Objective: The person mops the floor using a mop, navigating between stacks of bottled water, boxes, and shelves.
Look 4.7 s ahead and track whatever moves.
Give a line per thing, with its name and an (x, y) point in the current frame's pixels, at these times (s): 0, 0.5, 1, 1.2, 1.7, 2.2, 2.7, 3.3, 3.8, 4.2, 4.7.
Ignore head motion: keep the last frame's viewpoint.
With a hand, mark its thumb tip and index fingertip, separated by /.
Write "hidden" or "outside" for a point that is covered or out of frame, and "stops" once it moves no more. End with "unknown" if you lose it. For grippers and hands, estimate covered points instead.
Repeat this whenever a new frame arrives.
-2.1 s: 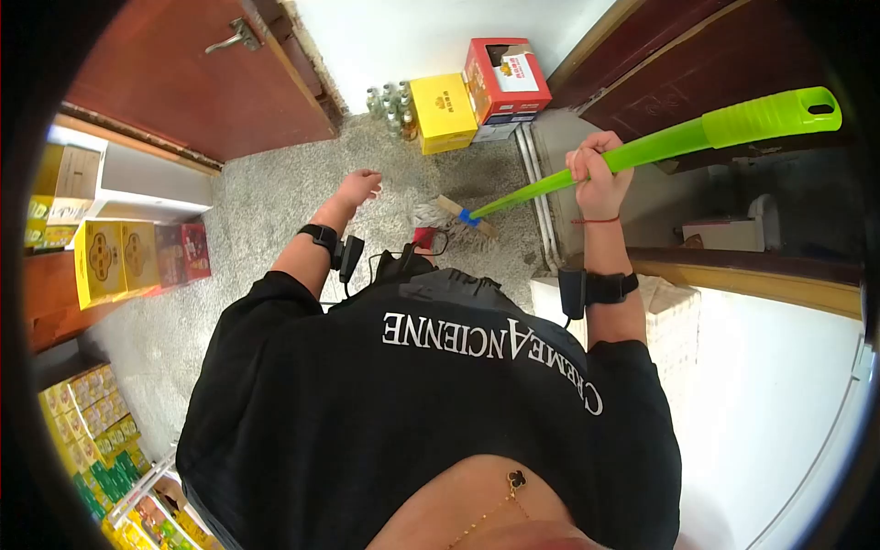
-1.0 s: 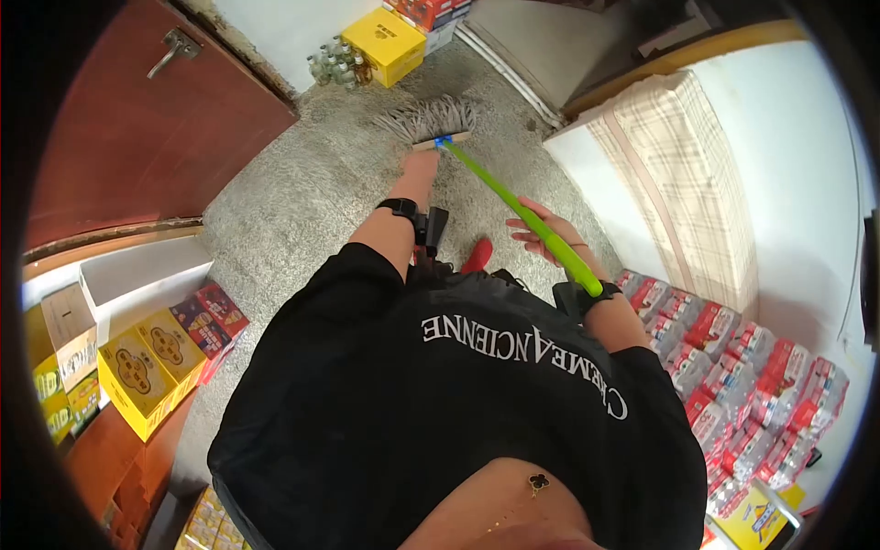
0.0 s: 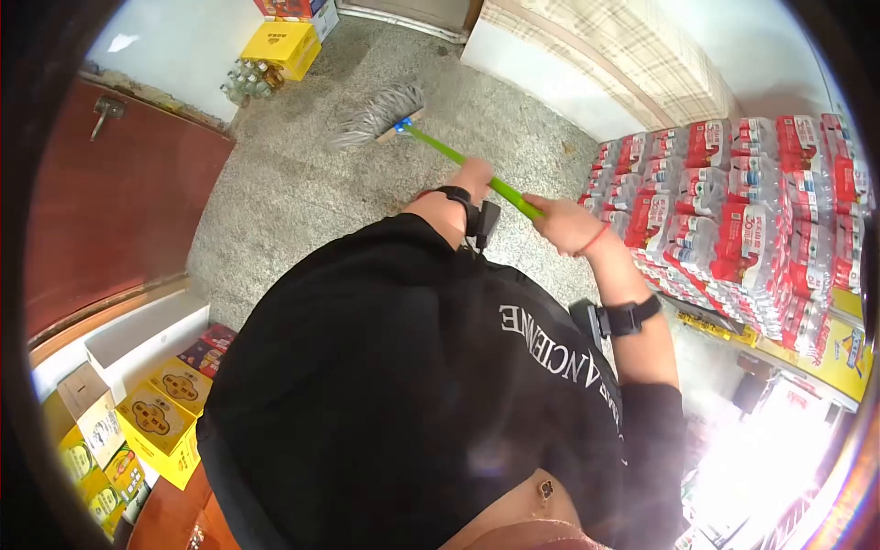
green-handled string mop: (447, 151) (448, 89) (431, 21) (428, 14) (475, 45) (566, 140) (519, 102) (438, 16) (487, 59) (575, 164) (585, 180)
left hand: (484, 185)/(480, 183) (487, 129)/(485, 130) (461, 47)/(454, 51) (458, 39)/(444, 45) (507, 74)/(503, 86) (609, 172)/(594, 178) (578, 138)/(566, 148) (481, 37)/(469, 47) (540, 90)/(523, 103) (617, 199)/(595, 203) (623, 207)/(605, 214)
right hand: (544, 224)/(528, 201) (530, 156)/(522, 131) (503, 58)/(492, 44) (501, 48)/(489, 37) (567, 92)/(549, 77) (661, 211)/(647, 192) (632, 171)/(617, 153) (513, 42)/(504, 32) (580, 113)/(569, 95) (662, 241)/(655, 218) (682, 258)/(673, 236)

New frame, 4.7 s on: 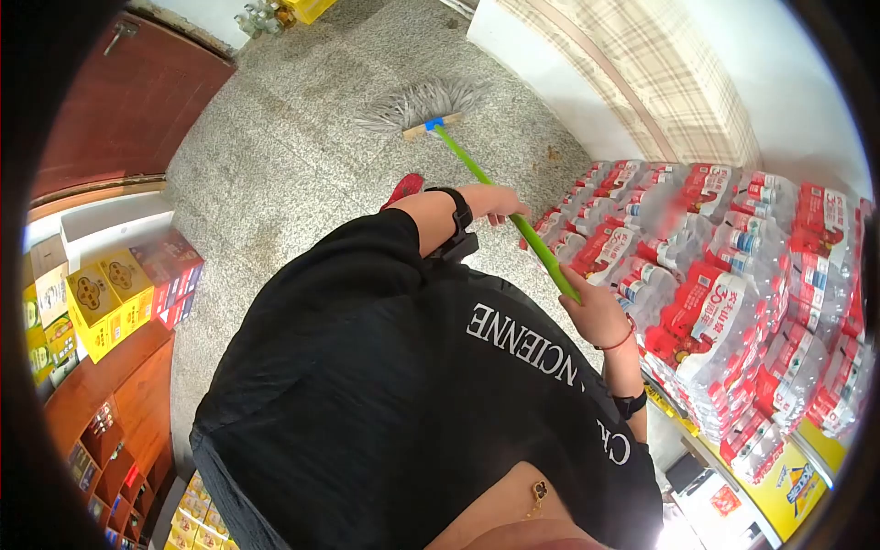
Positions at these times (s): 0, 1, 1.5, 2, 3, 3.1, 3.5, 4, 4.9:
green-handled string mop: (470, 164) (414, 25) (449, 202) (461, 276) (435, 153) (431, 164) (410, 283) (416, 357) (552, 253)
left hand: (531, 215)/(512, 219) (461, 67)/(439, 69) (487, 267)/(472, 265) (482, 334)/(468, 323) (461, 212)/(445, 214) (451, 232)/(438, 230) (425, 349)/(414, 342) (418, 417)/(410, 405) (550, 283)/(534, 286)
right hand: (566, 300)/(566, 267) (457, 95)/(463, 78) (496, 356)/(505, 328) (478, 426)/(489, 402) (432, 268)/(449, 247) (426, 296)/(443, 274) (396, 433)/(411, 415) (387, 485)/(403, 474) (539, 362)/(548, 347)

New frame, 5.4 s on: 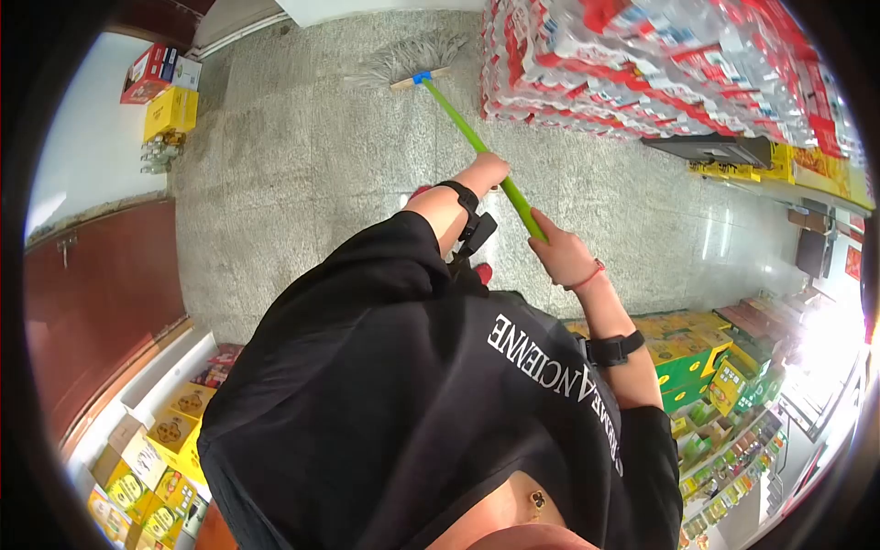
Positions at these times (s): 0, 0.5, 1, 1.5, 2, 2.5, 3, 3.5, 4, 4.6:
green-handled string mop: (458, 118) (503, 219) (456, 109) (413, 42) (437, 113) (438, 227) (306, 203) (219, 196) (265, 214) (360, 235)
left hand: (503, 165)/(501, 176) (554, 254)/(543, 265) (521, 157)/(510, 171) (485, 81)/(467, 72) (530, 154)/(512, 150) (535, 208)/(527, 210) (396, 174)/(384, 177) (269, 161)/(273, 169) (337, 171)/(339, 186) (442, 178)/(435, 191)
right hand: (536, 238)/(539, 209) (582, 352)/(585, 322) (552, 227)/(551, 195) (493, 118)/(490, 86) (561, 204)/(544, 163) (609, 269)/(580, 240) (432, 222)/(405, 193) (282, 183)/(268, 168) (371, 197)/(342, 181) (505, 198)/(465, 182)

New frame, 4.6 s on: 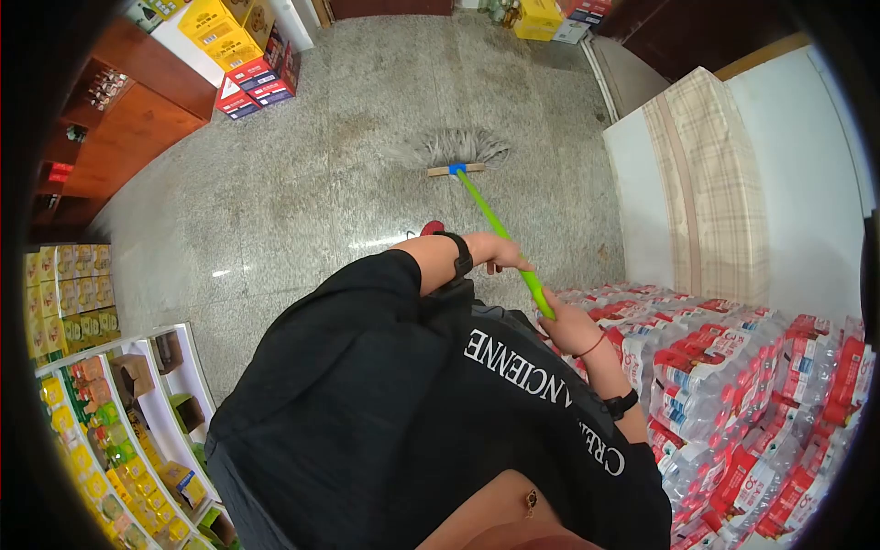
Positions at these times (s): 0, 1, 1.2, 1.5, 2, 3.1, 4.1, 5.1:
green-handled string mop: (484, 208) (461, 25) (460, 28) (468, 55) (509, 162) (526, 52) (578, 119) (605, 99)
left hand: (535, 271)/(512, 266) (494, 57)/(484, 68) (497, 63)/(484, 69) (513, 101)/(497, 114) (561, 213)/(540, 217) (550, 107)/(546, 107) (599, 179)/(588, 179) (618, 162)/(610, 161)
right hand: (544, 321)/(546, 289) (493, 65)/(496, 56) (494, 75)/(496, 63) (514, 102)/(516, 91) (601, 257)/(590, 238) (575, 99)/(576, 95) (613, 203)/(620, 194) (648, 149)/(650, 146)

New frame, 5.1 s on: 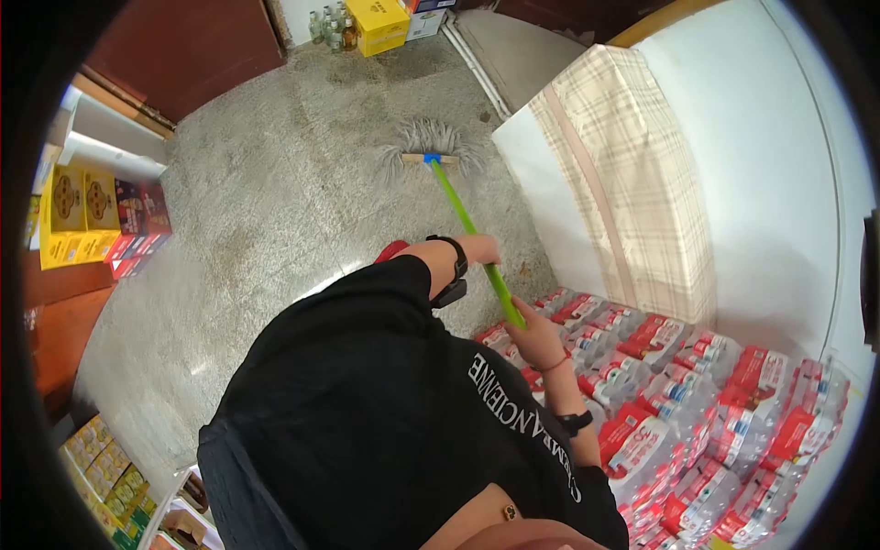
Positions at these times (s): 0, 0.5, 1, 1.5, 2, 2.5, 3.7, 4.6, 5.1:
green-handled string mop: (455, 202) (457, 90) (462, 170) (469, 322) (472, 243) (452, 90) (373, 312) (354, 368) (401, 230)
left hand: (495, 264)/(486, 261) (482, 140)/(469, 145) (498, 240)/(480, 235) (503, 390)/(492, 371) (510, 316)/(496, 305) (482, 142)/(461, 128) (332, 389)/(330, 375) (312, 490)/(312, 475) (365, 329)/(367, 324)
right hand: (509, 326)/(517, 300) (481, 159)/(489, 142) (497, 283)/(505, 258) (517, 451)/(524, 426) (533, 381)/(538, 354) (475, 162)/(485, 141) (382, 340)/(377, 331) (335, 368)/(346, 366) (356, 250)/(356, 257)

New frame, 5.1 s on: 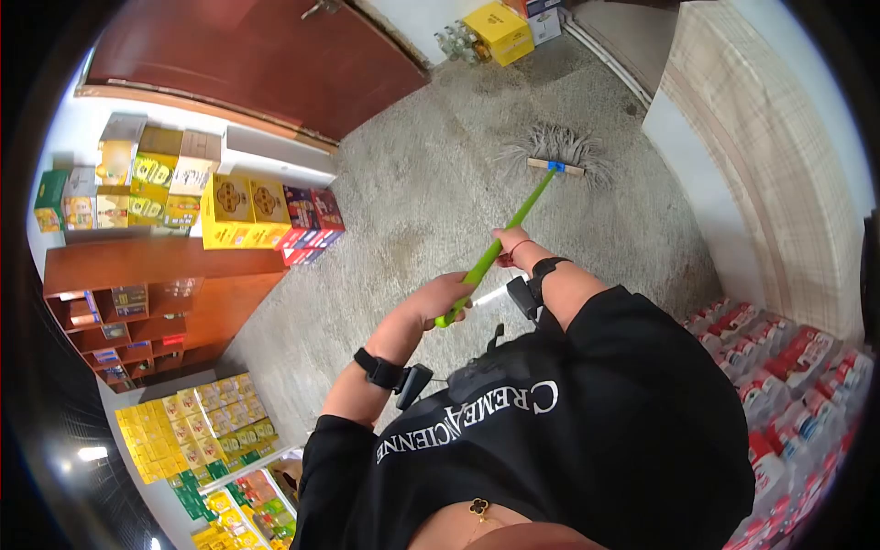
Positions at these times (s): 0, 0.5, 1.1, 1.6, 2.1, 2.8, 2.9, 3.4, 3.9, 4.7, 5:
green-handled string mop: (524, 209) (546, 111) (482, 228) (434, 326) (429, 237) (426, 111) (427, 116) (401, 225) (379, 317) (345, 174) (335, 159)
left hand: (473, 289)/(480, 288) (526, 160)/(529, 165) (422, 337)/(427, 326) (396, 447)/(398, 432) (396, 336)/(402, 326) (411, 160)/(418, 165) (411, 173)/(417, 177) (359, 321)/(367, 315) (357, 426)/(361, 417) (323, 242)/(332, 241) (317, 208)/(325, 208)
right hand: (492, 232)/(494, 239) (521, 146)/(528, 150) (445, 290)/(461, 297) (414, 391)/(429, 387) (416, 288)/(430, 294) (421, 147)/(429, 153) (422, 155)/(430, 163) (390, 285)/(404, 289) (371, 381)/(385, 379) (348, 215)/(357, 221) (337, 189)/(351, 191)

